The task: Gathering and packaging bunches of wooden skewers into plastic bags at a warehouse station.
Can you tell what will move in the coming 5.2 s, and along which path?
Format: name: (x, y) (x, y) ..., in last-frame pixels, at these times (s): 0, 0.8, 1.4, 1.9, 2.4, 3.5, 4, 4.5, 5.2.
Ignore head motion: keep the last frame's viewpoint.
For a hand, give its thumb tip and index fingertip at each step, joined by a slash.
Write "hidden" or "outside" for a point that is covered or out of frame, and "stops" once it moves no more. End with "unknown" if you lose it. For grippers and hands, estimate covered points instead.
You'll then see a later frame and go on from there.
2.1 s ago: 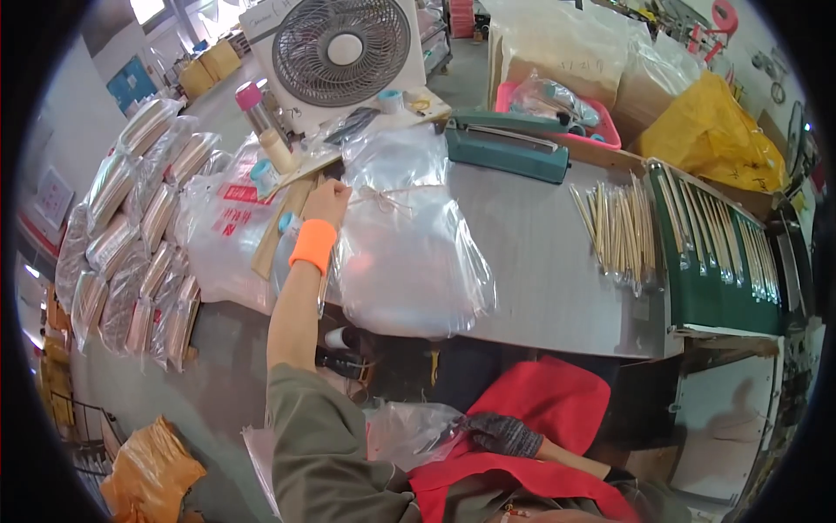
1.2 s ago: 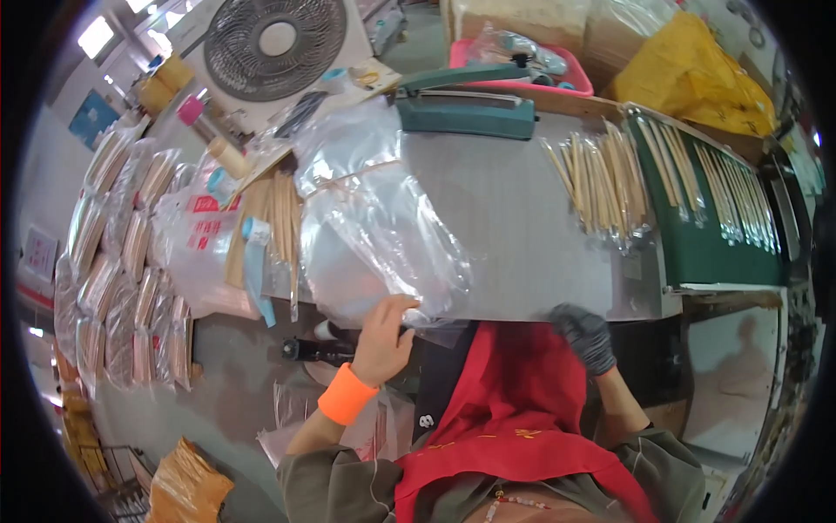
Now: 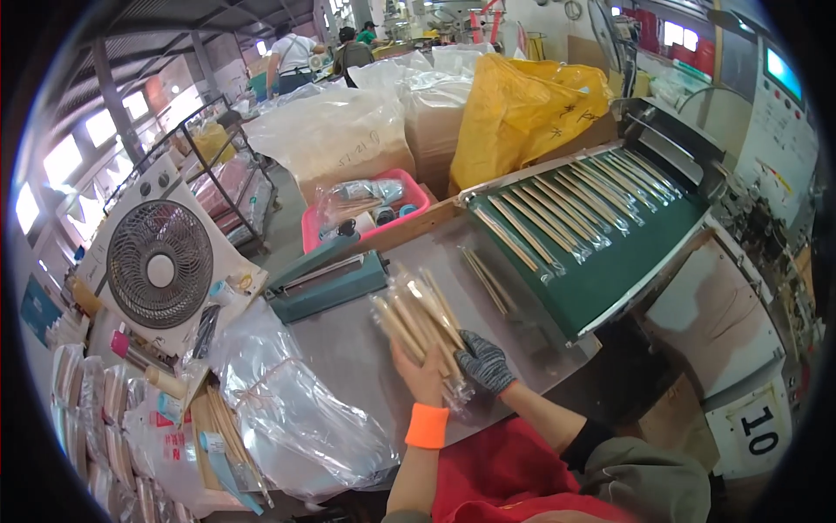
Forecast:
bunch of wrapped wooden skewers: (422, 329) (405, 361) (403, 361) (417, 364) (439, 354) (426, 338) (440, 347) (455, 492) (460, 495)
left hand: (434, 345)/(397, 335) (398, 375)/(374, 363) (396, 376)/(373, 364) (403, 376)/(373, 365) (410, 374)/(378, 360) (425, 347)/(387, 333) (399, 342)/(395, 335) (460, 497)/(419, 466) (449, 473)/(422, 461)
right hand: (461, 346)/(467, 323) (452, 352)/(445, 336) (451, 356)/(442, 343) (483, 304)/(492, 286) (484, 292)/(478, 271) (505, 249)/(511, 244) (434, 288)/(450, 279) (489, 449)/(483, 429) (449, 444)/(436, 434)

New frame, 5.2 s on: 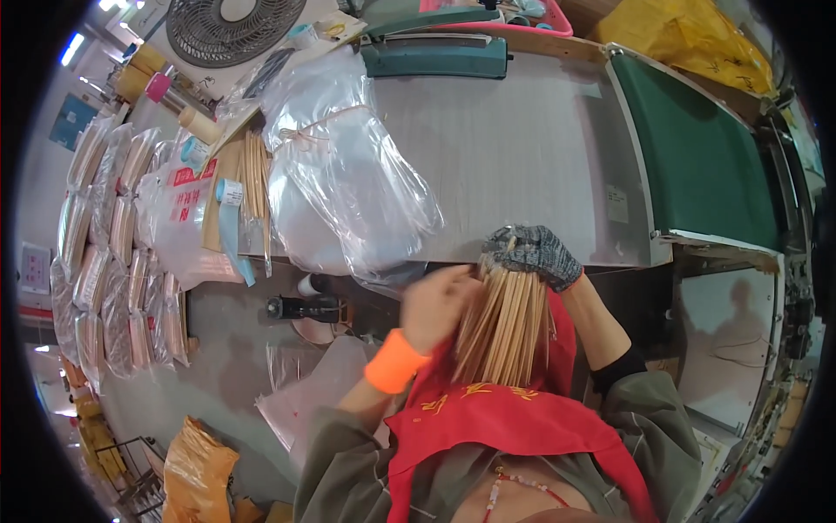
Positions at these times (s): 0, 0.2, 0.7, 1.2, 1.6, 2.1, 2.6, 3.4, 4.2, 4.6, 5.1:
bunch of wrapped wooden skewers: (503, 320) (504, 322) (492, 323) (476, 328) (489, 318) (482, 321) (494, 306) (491, 175) (474, 179) (462, 146) (440, 91)
clear plastic bag: (353, 196) (362, 196) (395, 169) (468, 214) (491, 231) (468, 219) (510, 228) (495, 180) (470, 155) (463, 127) (439, 86)
left hand: (486, 293)/(462, 268) (398, 253)/(392, 253) (444, 226)/(446, 226) (461, 329)/(470, 326) (451, 317)/(455, 297) (508, 310)/(515, 305) (456, 292)/(462, 284) (408, 157)/(413, 150) (465, 147)/(431, 110) (453, 97)/(460, 102) (401, 152)/(387, 113)
right hand: (506, 258)/(495, 242) (507, 257)/(492, 241) (476, 256)/(463, 242) (477, 322)/(502, 283) (516, 326)/(518, 304) (515, 357)/(515, 351) (540, 289)/(541, 274) (567, 162)/(558, 152) (482, 80)/(469, 64) (474, 8)/outside (493, 31)/(488, 19)

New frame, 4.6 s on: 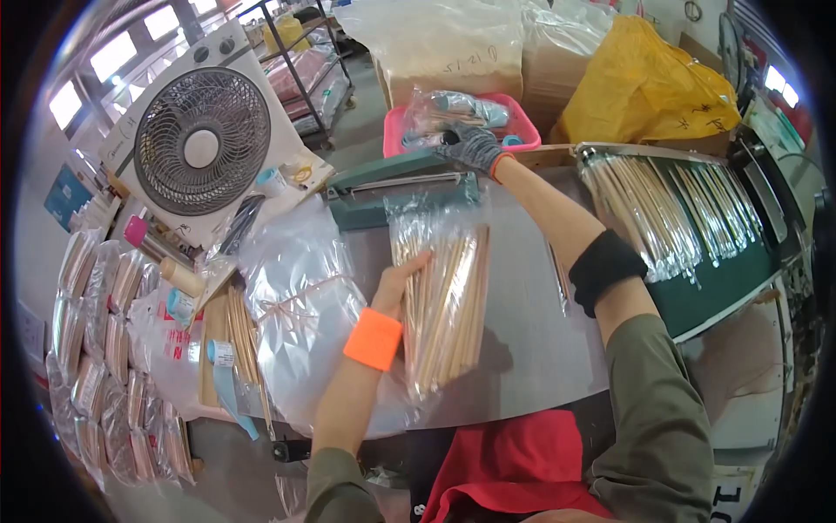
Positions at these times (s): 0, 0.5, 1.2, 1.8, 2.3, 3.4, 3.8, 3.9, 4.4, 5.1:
bunch of wrapped wooden skewers: (441, 303) (411, 268) (430, 372) outside hidden hidden hidden hidden hidden hidden
clear plastic bag: (440, 290) (409, 262) (427, 358) outside hidden hidden hidden hidden hidden hidden
bunch of wrapped wooden skewers: hidden hidden (569, 237) (569, 237) (569, 237) (569, 237) (556, 236) (536, 255) (472, 307) (477, 313)
plastic carrier bag with red print: outside outside outside outside outside (412, 512) stops
left hand: (425, 255)/(433, 257) (381, 339)/(361, 298) outside outside outside (434, 440)/(434, 429) (540, 261)/(529, 234) (538, 284)/(523, 255) (488, 435)/(492, 410) outside
right hand: (433, 145)/(435, 132) (455, 159)/(449, 146) (454, 321)/(440, 313) outside/(321, 504) outside (551, 285)/(567, 256) (545, 236)/(579, 214) (536, 254)/(560, 240) (493, 289)/(483, 258) (552, 290)/(543, 280)

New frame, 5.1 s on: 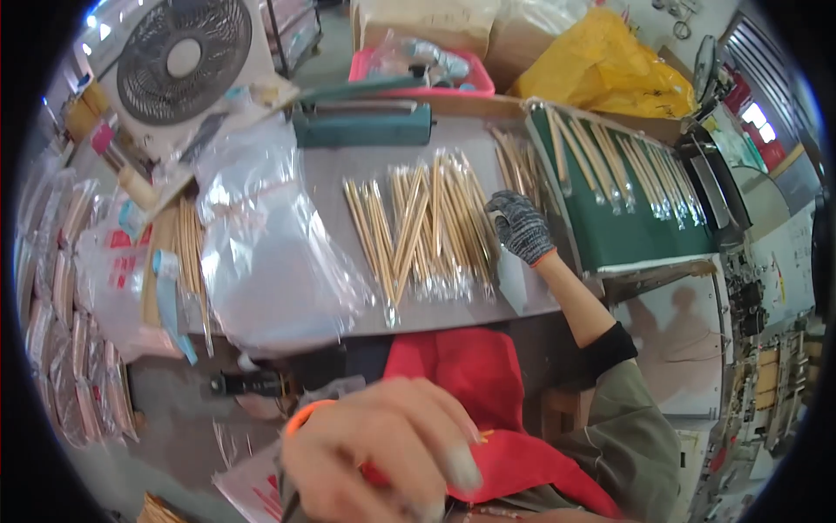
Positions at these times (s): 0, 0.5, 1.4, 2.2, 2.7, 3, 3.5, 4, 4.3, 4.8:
bunch of wrapped wooden skewers: (425, 233) (426, 220) (411, 238) (425, 243) (435, 244) (435, 247) (434, 241) (454, 238) (439, 241) (461, 237)
left hand: (393, 521)/(397, 518) (408, 227)/(390, 206) (385, 238)/(368, 218) (384, 233)/(370, 218) (397, 233)/(375, 219) (394, 233)/(374, 220) (385, 238)/(377, 222) (414, 242)/(395, 217) (405, 242)/(387, 219) (412, 245)/(392, 219)
right hand: (498, 218)/(490, 208) (463, 228)/(467, 216) (450, 263)/(453, 236) (495, 202)/(498, 193) (489, 241)/(491, 235) (489, 242)/(490, 235) (489, 240)/(496, 231) (519, 188)/(535, 179) (467, 240)/(478, 217) (629, 161)/(639, 149)

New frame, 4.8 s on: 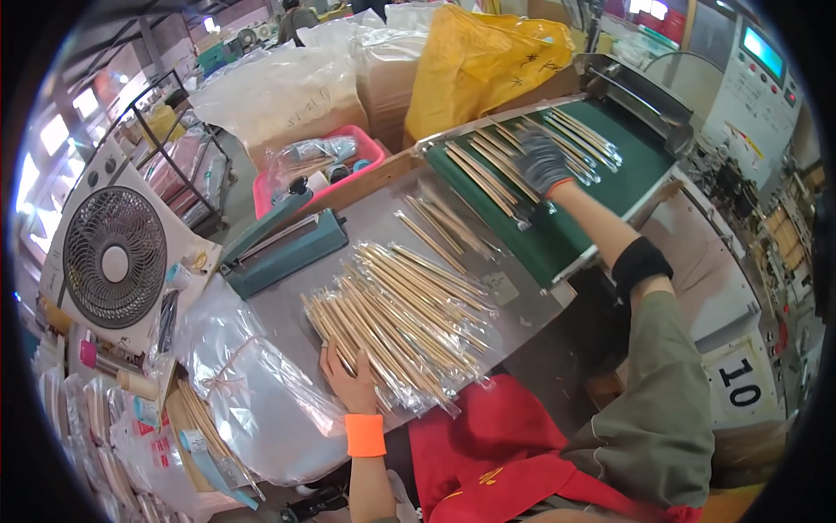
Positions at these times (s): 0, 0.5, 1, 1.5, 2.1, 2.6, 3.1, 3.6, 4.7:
bunch of wrapped wooden skewers: (398, 323) (397, 325) (400, 312) (380, 349) (448, 450) (451, 458) (441, 464) (441, 467) (406, 459)
clear plastic bag: hidden hidden hidden hidden hidden (272, 427) (275, 429) (296, 406) (362, 420)
left hand: (360, 354)/(333, 340) (361, 354)/(335, 340) (370, 343)/(333, 337) (363, 334)/(350, 322) (441, 454)/(407, 428) (444, 435)/(419, 407) (330, 469)/(316, 467) (332, 403)/(340, 406) (383, 460)/(365, 439)
right hand: (516, 154)/(520, 135) (561, 142)/(565, 140) (408, 228)/(417, 203) (359, 325)/(367, 305) (434, 396)/(423, 351) (416, 427)/(391, 398) (404, 419)/(394, 417) (404, 431)/(394, 426) (441, 472)/(431, 437)

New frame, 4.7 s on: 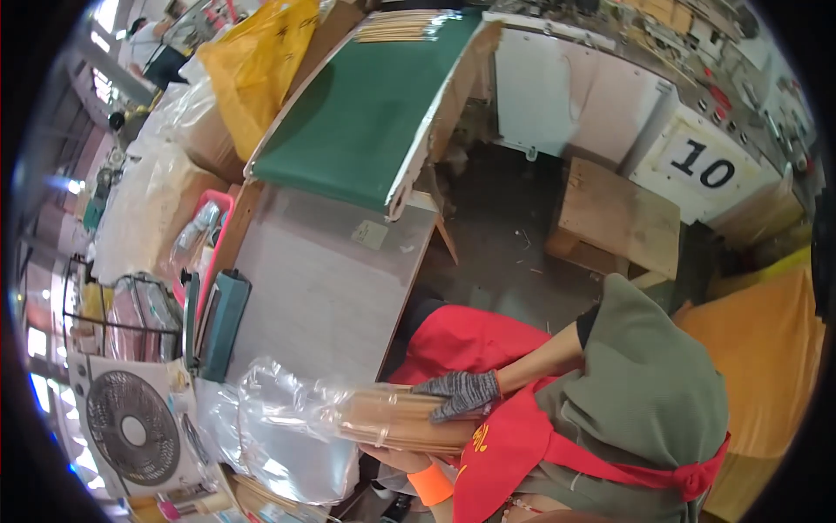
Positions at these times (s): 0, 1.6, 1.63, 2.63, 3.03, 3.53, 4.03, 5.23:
bunch of wrapped wooden skewers: (398, 418) (257, 386) (249, 384) (287, 351) (264, 346) (269, 339) (341, 436) (473, 475)
clear plastic bag: (333, 408) (246, 371) (239, 370) (274, 345) (258, 342) (265, 331) (332, 433) (463, 491)
plastic carrier bag with red print: (413, 519) (413, 519) (413, 519) (413, 519) (413, 519) (445, 510) (457, 505) (468, 502)
left hand: (379, 431)/(359, 421) (206, 425)/(201, 421) (200, 428)/(195, 424) (250, 352)/(257, 345) (233, 359)/(235, 358) (493, 484)/(462, 494) (499, 473)/(487, 481) (528, 502)/(517, 507)
right hand: (433, 414)/(409, 387) (234, 274)/(231, 276) (227, 272)/(224, 273) (190, 270)/(187, 264) (212, 278)/(202, 271) (232, 312)/(223, 297) (328, 399)/(311, 411) (471, 469)/(472, 476)

